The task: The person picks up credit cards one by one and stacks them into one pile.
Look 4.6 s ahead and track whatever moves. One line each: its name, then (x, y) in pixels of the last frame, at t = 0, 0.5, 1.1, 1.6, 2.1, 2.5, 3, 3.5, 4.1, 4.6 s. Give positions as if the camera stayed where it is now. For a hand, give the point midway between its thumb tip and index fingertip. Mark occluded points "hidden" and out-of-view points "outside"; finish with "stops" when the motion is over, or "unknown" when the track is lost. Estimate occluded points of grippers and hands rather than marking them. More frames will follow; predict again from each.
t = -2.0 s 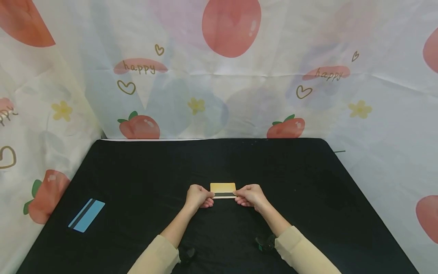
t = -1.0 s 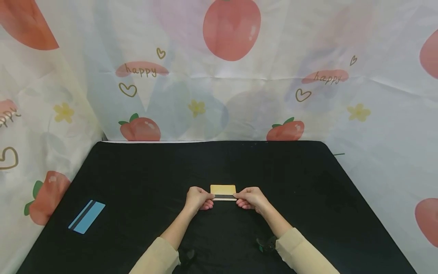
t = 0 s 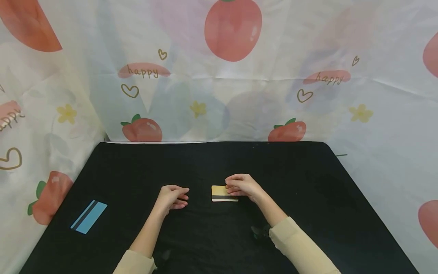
blue credit card with black stripe: (89, 217) (89, 217) (89, 217) (89, 217) (89, 217) (89, 217) (89, 217) (94, 215) (105, 213) (104, 213)
left hand: (195, 189) (169, 189) (130, 195) (104, 199) (78, 202) (72, 204) (74, 206) (83, 209) (98, 207) (105, 213)
right hand: (234, 182) (215, 178) (191, 179) (170, 185) (157, 190) (146, 195) (132, 203) stops

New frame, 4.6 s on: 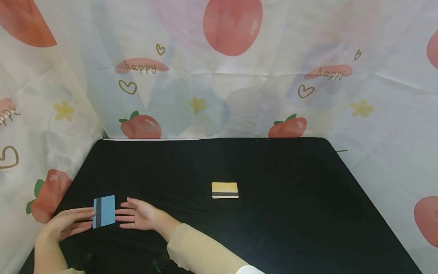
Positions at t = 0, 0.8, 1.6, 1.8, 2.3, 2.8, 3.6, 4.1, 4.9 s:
blue credit card with black stripe: (104, 212) (109, 208) (122, 192) (126, 189) (133, 188) (138, 190) (147, 200) (154, 197) (165, 183)
left hand: (105, 211) (112, 208) (123, 193) (127, 190) (135, 188) (136, 189) (143, 201) (151, 198) (161, 186)
right hand: (132, 201) (131, 203) (142, 193) (146, 191) (153, 189) (160, 188) (168, 193) (173, 189) (186, 181)

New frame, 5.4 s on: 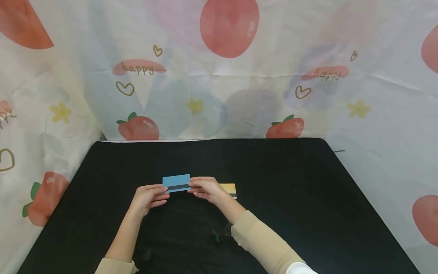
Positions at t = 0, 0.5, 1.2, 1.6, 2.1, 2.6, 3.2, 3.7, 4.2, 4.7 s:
blue credit card with black stripe: (177, 183) (191, 183) (209, 185) (217, 187) (221, 188) (223, 190) stops
left hand: (173, 186) (187, 186) (206, 186) (214, 187) (219, 187) stops
right hand: (197, 181) (211, 182) (229, 184) (237, 186) (241, 187) (242, 189) stops

